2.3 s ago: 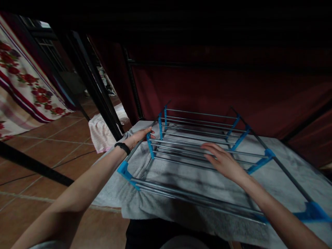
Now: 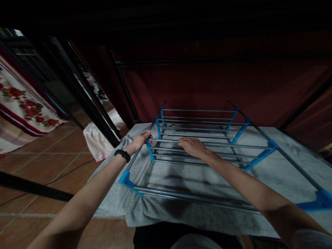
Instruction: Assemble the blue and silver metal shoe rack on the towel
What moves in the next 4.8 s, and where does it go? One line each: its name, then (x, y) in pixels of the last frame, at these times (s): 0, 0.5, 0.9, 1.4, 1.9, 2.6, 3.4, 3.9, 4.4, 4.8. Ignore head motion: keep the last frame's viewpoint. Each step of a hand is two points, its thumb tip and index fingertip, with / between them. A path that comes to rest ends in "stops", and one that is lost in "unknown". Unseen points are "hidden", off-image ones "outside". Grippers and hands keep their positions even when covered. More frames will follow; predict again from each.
blue and silver metal shoe rack: (199, 152) (199, 153) (199, 153) (199, 153) (199, 153) (199, 153) (196, 149) (200, 147) (203, 145) (203, 144)
left hand: (152, 131)/(152, 138) (152, 131)/(152, 138) (153, 131)/(152, 138) (152, 131)/(152, 138) (152, 131)/(152, 137) (152, 132)/(152, 137) (153, 130)/(151, 132) (187, 144)/(187, 139) (194, 143)/(193, 143) (194, 142)/(192, 141)
right hand: (179, 145)/(179, 143) (179, 144)/(181, 144) (179, 145)/(181, 145) (179, 144)/(181, 146) (178, 144)/(178, 143) (178, 144)/(179, 144) (192, 142)/(188, 143) (206, 144)/(204, 144) (273, 125)/(264, 124) (269, 135)/(259, 138)

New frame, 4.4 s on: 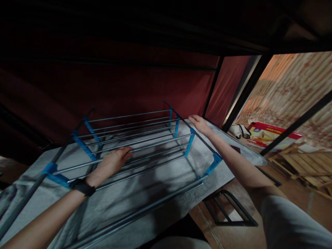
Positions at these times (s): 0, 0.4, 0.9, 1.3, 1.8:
right hand: (188, 119)/(185, 120) (191, 127)/(186, 130) unknown

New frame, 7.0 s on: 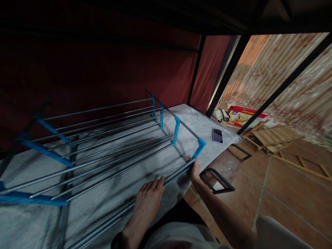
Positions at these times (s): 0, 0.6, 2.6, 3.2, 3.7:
left hand: (161, 188)/(165, 179) (155, 187)/(162, 176) (156, 203)/(166, 190) (155, 192)/(158, 187) (155, 192)/(158, 185)
right hand: (195, 157)/(187, 161) (191, 168)/(191, 169) unknown

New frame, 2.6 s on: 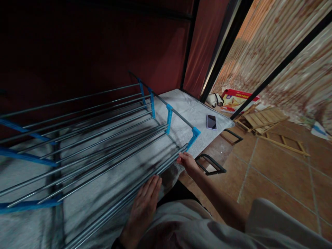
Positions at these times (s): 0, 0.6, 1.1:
left hand: (151, 194)/(161, 181) (150, 183)/(153, 177) (150, 183)/(153, 176)

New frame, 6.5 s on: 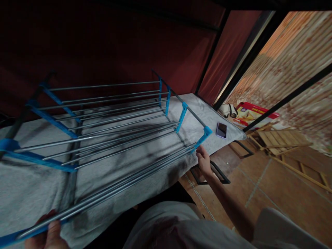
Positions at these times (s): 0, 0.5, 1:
blue and silver metal shoe rack: (130, 132) (130, 133) (124, 137)

